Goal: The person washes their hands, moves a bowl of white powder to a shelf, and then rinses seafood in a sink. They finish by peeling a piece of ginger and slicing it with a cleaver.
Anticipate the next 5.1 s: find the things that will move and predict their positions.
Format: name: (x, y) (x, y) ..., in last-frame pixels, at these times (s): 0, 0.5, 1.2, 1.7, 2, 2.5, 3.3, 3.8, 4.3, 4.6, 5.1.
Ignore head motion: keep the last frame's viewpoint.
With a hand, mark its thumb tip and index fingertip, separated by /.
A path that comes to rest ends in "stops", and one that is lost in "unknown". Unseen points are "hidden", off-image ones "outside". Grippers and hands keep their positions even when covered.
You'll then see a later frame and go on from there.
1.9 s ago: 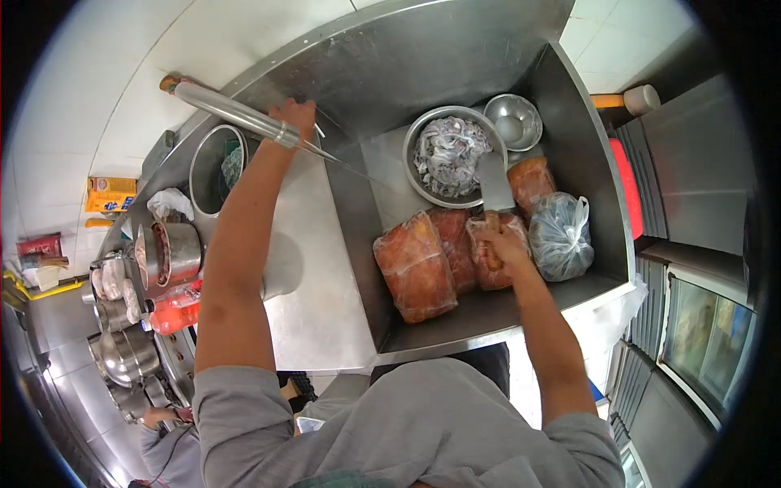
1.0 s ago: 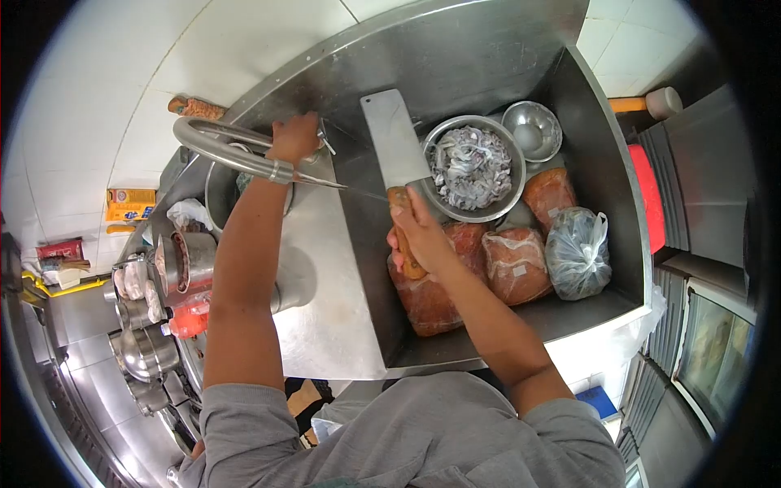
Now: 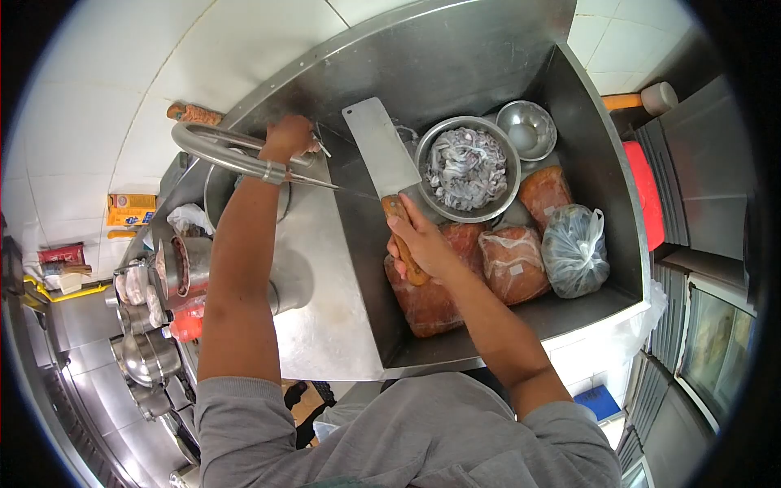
cleaver with wooden handle: (389, 171) (365, 177) (382, 168) (366, 176) (363, 177) (382, 166) (398, 157) (369, 178) (390, 163) (375, 171) (358, 178)
right hand: (390, 221)/(397, 200) (377, 224)/(384, 204) (383, 220)/(392, 199) (375, 225)/(383, 203) (375, 224)/(383, 203) (377, 223)/(388, 203) (391, 212)/(403, 193) (377, 223)/(383, 202) (388, 216)/(397, 195) (383, 221)/(390, 202) (373, 222)/(382, 201)

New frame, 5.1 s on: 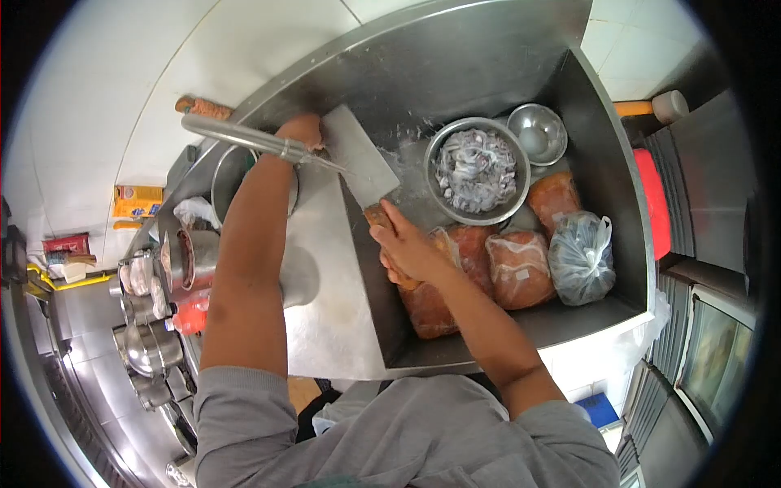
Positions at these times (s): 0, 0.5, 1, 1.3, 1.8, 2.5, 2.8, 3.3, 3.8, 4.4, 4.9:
cleaver with wooden handle: (367, 178) (414, 152) (386, 170) (390, 168) (371, 177) (390, 164) (393, 178) (385, 252) (312, 271) stops
metal faucet handle: (322, 148) (326, 139) (325, 140) (325, 141) (323, 143) (324, 139) (323, 138) (324, 135) (323, 133) (322, 132) (328, 136)
left hand: (318, 143)/(312, 130) (317, 149)/(314, 133) (318, 148)/(314, 135) (320, 147)/(314, 137) (318, 145)/(312, 135) (317, 146)/(313, 135) (316, 148)/(311, 136) (315, 147)/(310, 136) (324, 134)/(316, 124) (327, 229)/(322, 210) (311, 310)/(306, 297)
right hand: (381, 223)/(390, 202) (398, 213)/(408, 192) (394, 218)/(402, 197) (398, 215)/(408, 193) (387, 223)/(397, 200) (398, 211)/(404, 193) (398, 225)/(406, 205) (408, 309)/(409, 281) (346, 196)/(345, 190) (325, 132)/(327, 124) (332, 132)/(331, 125)

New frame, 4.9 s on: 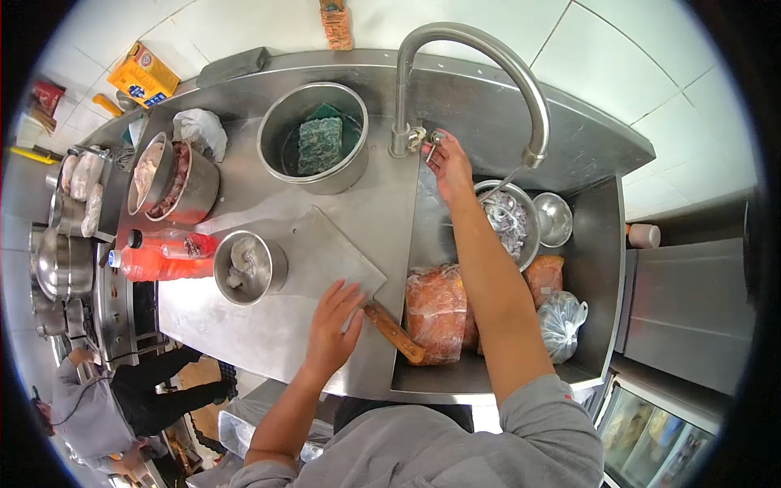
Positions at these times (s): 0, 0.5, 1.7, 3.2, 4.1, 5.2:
metal faucet handle: (431, 139) (429, 136) (425, 136) (441, 169) (426, 134) (430, 137)
thin beige scrap of rubbery wrap: (416, 138) (416, 138) (416, 137) (441, 166) (415, 137) (416, 139)
left hand: (359, 313)/(362, 297) (382, 299)/(388, 283) (392, 281)/(397, 266) (425, 190)/(426, 176) (410, 177)/(408, 166) (409, 171)/(407, 162)
right hand: (442, 140)/(436, 130) (432, 137)/(427, 133) (425, 131)/(422, 132) (454, 164)/(435, 154) (428, 134)/(432, 131) (423, 132)/(431, 130)

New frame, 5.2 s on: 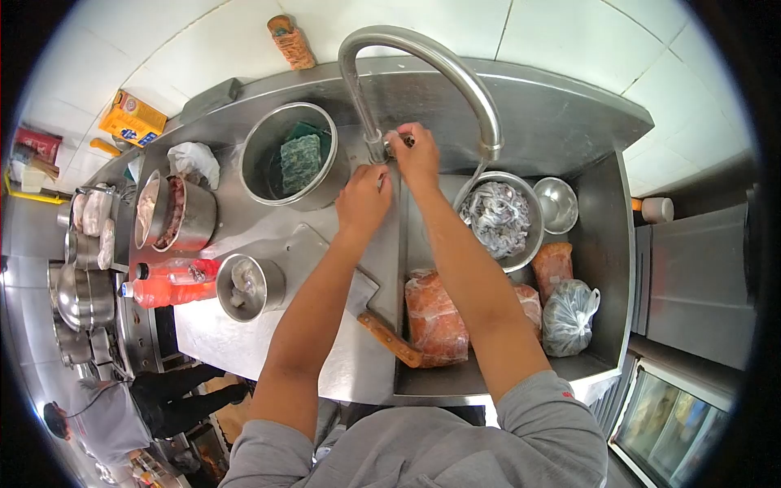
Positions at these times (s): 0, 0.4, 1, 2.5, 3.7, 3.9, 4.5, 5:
metal faucet handle: (404, 140) (423, 151) (409, 200) (414, 220) (410, 216) (409, 225) (418, 222) (427, 214)
thin beige scrap of rubbery wrap: (390, 144) (409, 140) (397, 187) (397, 210) (393, 209) (394, 214) (396, 223) (402, 208)
left hand: (384, 178)/(382, 170) (382, 174)/(379, 164) (387, 172)/(390, 172) (383, 203)/(384, 200) (384, 209)/(389, 205) (390, 214)/(393, 208) (387, 211)/(392, 207) (391, 204)/(393, 206)
right hand: (396, 136)/(405, 132) (422, 137)/(421, 139) (410, 187)/(406, 185) (409, 213)/(409, 213) (401, 211)/(402, 211) (406, 207)/(403, 215) (415, 201)/(415, 201) (419, 195)/(420, 194)

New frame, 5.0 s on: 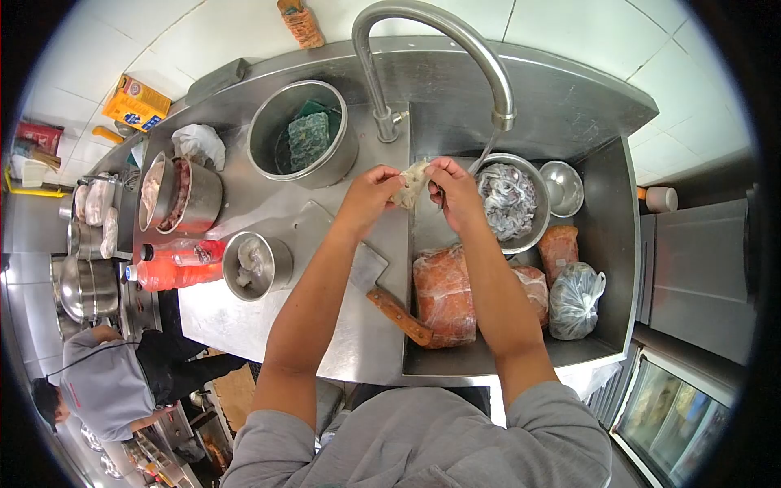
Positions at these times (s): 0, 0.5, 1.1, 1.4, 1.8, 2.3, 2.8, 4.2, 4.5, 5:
cleaver with wooden handle: (367, 267) (367, 267) (367, 267) (367, 267) (367, 267) (367, 267) (367, 267) (413, 291) (412, 281) (418, 285)
metal faucet handle: (437, 189) (423, 196) (435, 182) (429, 185) (430, 177) (435, 161) (414, 174) (350, 191) stops
thin beige scrap of rubbery wrap: (412, 183) (397, 193) (409, 182) (405, 187) (409, 166) (418, 145) (389, 188) (362, 285) stops
left hand: (402, 179)/(404, 181) (397, 170)/(402, 178) (403, 171)/(405, 173) (405, 170)/(407, 173) (394, 166)/(393, 160) (409, 150)/(407, 137) (382, 169)/(387, 172) (352, 287)/(345, 277) (335, 286)/(327, 277) (350, 280)/(342, 271)
right hand: (430, 170)/(430, 169) (410, 194)/(408, 183) (420, 175)/(418, 176) (417, 177)/(420, 172) (427, 153)/(426, 156) (429, 137)/(428, 141) (396, 154)/(396, 153) (441, 346)/(452, 329) (441, 339)/(452, 323) (446, 343)/(456, 330)

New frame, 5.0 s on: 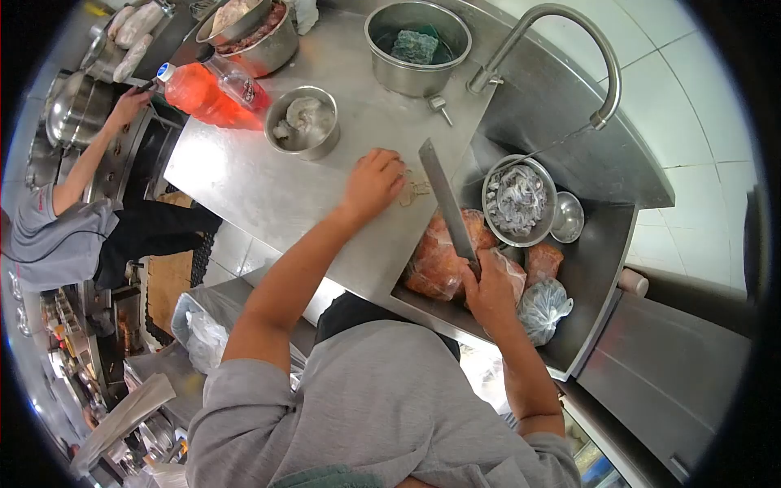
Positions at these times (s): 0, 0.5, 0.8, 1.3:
cleaver with wooden handle: (451, 213) (436, 215) (431, 214) (399, 156)
right hand: (467, 271)/(477, 264) (453, 268)/(464, 259) (448, 265)/(460, 257) (417, 200)/(429, 194)

